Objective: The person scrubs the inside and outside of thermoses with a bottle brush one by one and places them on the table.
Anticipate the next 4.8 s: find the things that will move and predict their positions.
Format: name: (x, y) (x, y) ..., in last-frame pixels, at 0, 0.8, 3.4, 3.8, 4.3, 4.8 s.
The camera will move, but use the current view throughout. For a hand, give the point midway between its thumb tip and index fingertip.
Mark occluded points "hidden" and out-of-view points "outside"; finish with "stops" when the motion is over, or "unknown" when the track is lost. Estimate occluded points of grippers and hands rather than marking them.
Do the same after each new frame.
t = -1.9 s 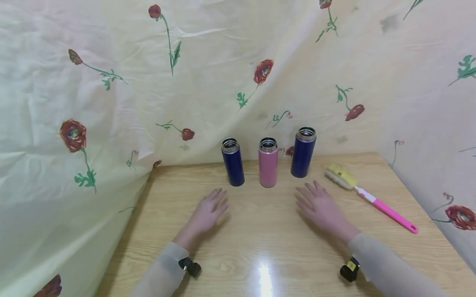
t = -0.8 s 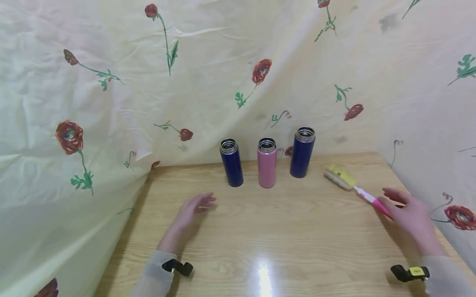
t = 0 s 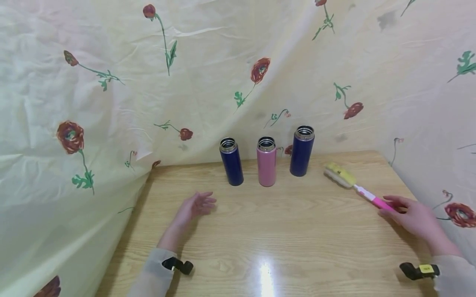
bottle brush with pink handle and yellow sponge head: (367, 195) (369, 195) (377, 165) (378, 153) (349, 142) (284, 122)
left hand: (213, 193) (216, 196) (227, 170) (234, 155) (237, 151) (238, 153)
right hand: (391, 203) (395, 209) (427, 182) (430, 170) (399, 152) (333, 113)

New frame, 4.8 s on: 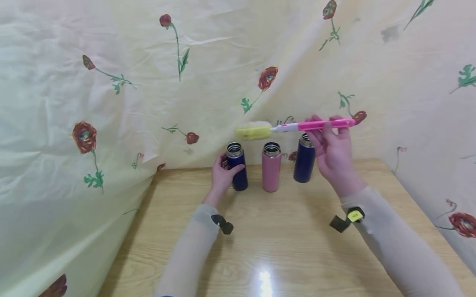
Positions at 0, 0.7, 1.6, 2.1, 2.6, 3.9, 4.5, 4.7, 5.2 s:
bottle brush with pink handle and yellow sponge head: (292, 127) (261, 120) (238, 122) (246, 122) (241, 125) (237, 150) (237, 150) (238, 155) (245, 176)
small navy blue thermos: (237, 167) (237, 170) (237, 170) (237, 171) (234, 170) (238, 170) (238, 170) (238, 172) (236, 183)
left hand: (244, 158) (242, 159) (242, 161) (241, 161) (237, 162) (242, 162) (244, 165) (244, 167) (245, 183)
right hand: (339, 120) (284, 95) (243, 94) (257, 95) (258, 104) (244, 142) (243, 145) (244, 147) (255, 167)

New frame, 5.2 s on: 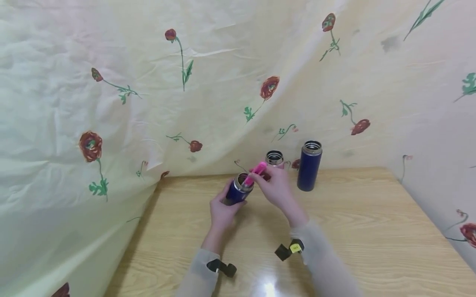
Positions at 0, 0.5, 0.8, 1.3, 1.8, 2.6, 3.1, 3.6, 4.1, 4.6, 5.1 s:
bottle brush with pink handle and yellow sponge head: (247, 183) (249, 193) (249, 195) (251, 196) (252, 197) (255, 196) (263, 195) (269, 195) (272, 193) (266, 194) (253, 200)
small navy blue thermos: (239, 191) (239, 199) (239, 200) (241, 202) (241, 203) (241, 202) (236, 205) (240, 209) stops
left hand: (247, 190) (250, 198) (249, 200) (252, 202) (252, 203) (251, 203) (246, 205) (249, 211) stops
right hand: (257, 174) (263, 186) (264, 190) (267, 190) (267, 191) (274, 189) (284, 189) (296, 184) (300, 183) (289, 189) (269, 196)

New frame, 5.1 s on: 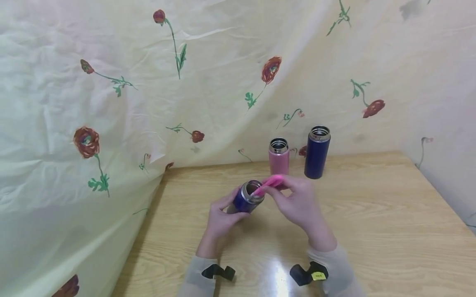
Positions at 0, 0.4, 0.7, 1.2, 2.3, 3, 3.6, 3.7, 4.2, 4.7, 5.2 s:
bottle brush with pink handle and yellow sponge head: (254, 194) (267, 190) (273, 189) (267, 187) (255, 192) (265, 189) (272, 189) (273, 190) (273, 189) (257, 196) (271, 190)
right hand: (271, 189) (293, 184) (303, 182) (298, 183) (276, 183) (290, 177) (298, 178) (299, 179) (296, 180) (274, 190) (298, 182)

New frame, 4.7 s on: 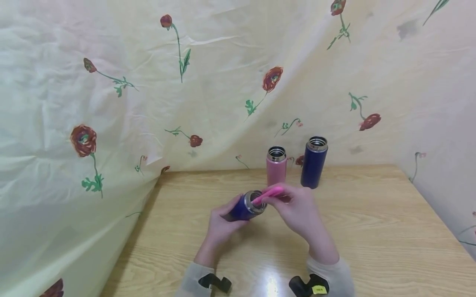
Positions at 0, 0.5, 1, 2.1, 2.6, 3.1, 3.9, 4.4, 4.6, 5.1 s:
bottle brush with pink handle and yellow sponge head: (254, 203) (269, 197) (276, 194) (264, 200) (274, 197) (284, 195) (295, 194) (310, 184) (296, 183) (288, 183)
small navy blue thermos: (245, 207) (242, 207) (237, 205) (241, 207) (241, 206) (237, 205) (233, 206) (230, 205) stops
left hand: (253, 209) (251, 209) (246, 207) (250, 210) (248, 210) (246, 209) (243, 209) (240, 207) stops
right hand: (271, 197) (297, 189) (311, 185) (289, 198) (310, 191) (327, 187) (348, 183) (365, 172) (346, 170) (330, 171)

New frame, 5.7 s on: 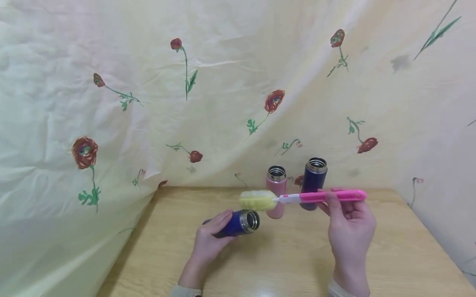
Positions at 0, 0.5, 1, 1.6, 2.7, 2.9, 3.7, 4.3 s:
bottle brush with pink handle and yellow sponge head: (294, 198) (294, 199) (292, 208) (291, 214) (289, 215) (287, 214) (292, 197) (298, 202)
left hand: (241, 228) (236, 222) (235, 221) (236, 221) (237, 221) (238, 222) (244, 226) (238, 219)
right hand: (336, 191) (334, 191) (328, 195) (328, 198) (329, 198) (328, 198) (333, 193) (340, 195)

